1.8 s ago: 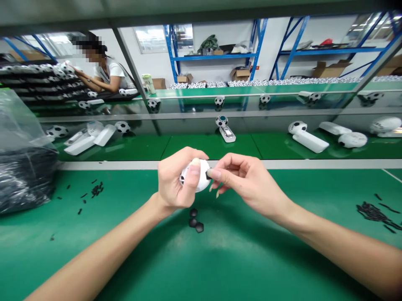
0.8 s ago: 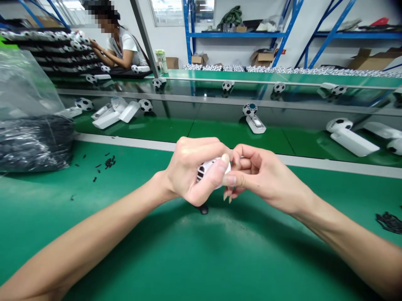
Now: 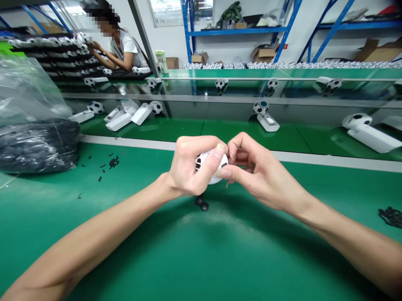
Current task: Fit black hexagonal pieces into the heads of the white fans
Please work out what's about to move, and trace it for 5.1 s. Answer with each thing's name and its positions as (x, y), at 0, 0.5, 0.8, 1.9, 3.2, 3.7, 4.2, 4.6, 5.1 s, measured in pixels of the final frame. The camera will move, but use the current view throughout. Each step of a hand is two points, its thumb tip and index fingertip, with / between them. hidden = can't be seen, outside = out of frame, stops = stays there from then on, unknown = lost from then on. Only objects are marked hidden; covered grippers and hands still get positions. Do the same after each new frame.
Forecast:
white handheld fan with soccer-ball head: (211, 166) (190, 131) (193, 134) (193, 129) (201, 109) (200, 108) (202, 104) (213, 110) (234, 127)
black polygonal piece: (199, 192) (199, 192) (199, 192) (227, 140) hidden hidden hidden hidden hidden
black polygonal piece: (204, 207) (204, 207) (204, 207) (204, 207) (204, 207) (204, 207) (208, 201) (229, 139) (223, 150)
left hand: (234, 153)/(228, 169) (195, 103)/(195, 129) (196, 110)/(197, 133) (212, 130)/(203, 129) (215, 116)/(206, 116) (208, 109)/(206, 105) (202, 105)/(197, 93) (205, 111)/(198, 115) (219, 139)/(209, 130)
right hand: (211, 177)/(235, 166) (203, 193)/(201, 194) (201, 192)/(199, 189) (224, 142)/(229, 146) (215, 162)/(213, 170) (207, 206)/(208, 209) (226, 207)/(205, 221) (221, 140)/(229, 142) (215, 158)/(222, 155)

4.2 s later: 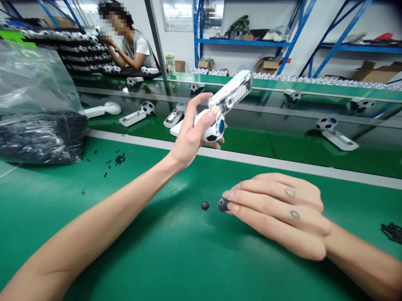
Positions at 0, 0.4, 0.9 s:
white handheld fan with soccer-ball head: (220, 109) (230, 116) (252, 133)
black polygonal piece: (223, 204) (251, 144) (242, 155)
left hand: (222, 110)/(214, 98) (226, 116)/(214, 119) (238, 144)/(226, 135)
right hand: (240, 211)/(220, 224) (243, 144)/(246, 147) (236, 161)/(237, 159)

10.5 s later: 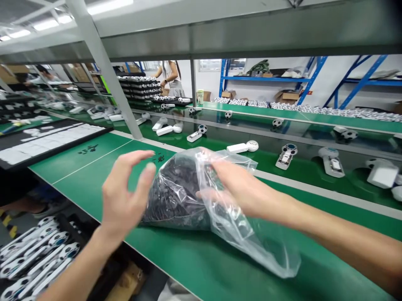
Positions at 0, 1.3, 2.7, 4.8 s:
clear plastic bag of black pieces: (192, 196) (177, 165) (156, 145) (162, 162)
left hand: (148, 170)/(150, 160) (153, 143)/(154, 142) (141, 167)/(133, 147) (207, 165)/(210, 161)
right hand: (202, 192)/(198, 177) (166, 64)/(158, 73) unknown

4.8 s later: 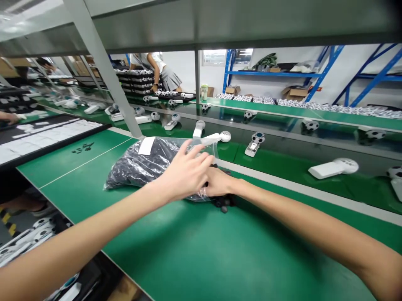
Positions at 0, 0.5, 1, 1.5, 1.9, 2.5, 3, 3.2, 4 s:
pile of black polygonal pieces: (222, 201) (230, 210) (227, 209) (227, 207) (229, 216) (222, 220) (222, 220) (222, 220) (231, 219)
left hand: (207, 171)/(211, 165) (193, 190)/(178, 197) (191, 207)/(175, 218) (185, 212)/(171, 225) (183, 213)/(174, 224) (182, 200)/(179, 206) (181, 208)/(176, 216) (180, 212)/(171, 222) (184, 215)/(172, 218)
right hand: (195, 189)/(188, 182) (198, 176)/(189, 176) (163, 188)/(160, 182) (189, 203)/(187, 197) (215, 207)/(213, 208) (160, 174)/(160, 155) (165, 200)/(162, 196) (176, 210)/(175, 205) (210, 190)/(201, 187)

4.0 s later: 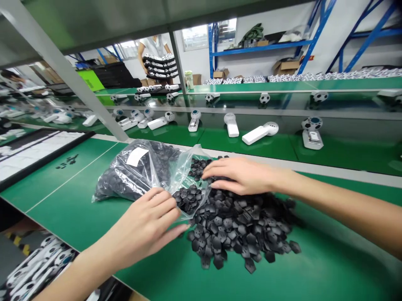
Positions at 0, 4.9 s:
pile of black polygonal pieces: (239, 217) (232, 213)
right hand: (211, 187)/(201, 185) (273, 176)/(263, 171)

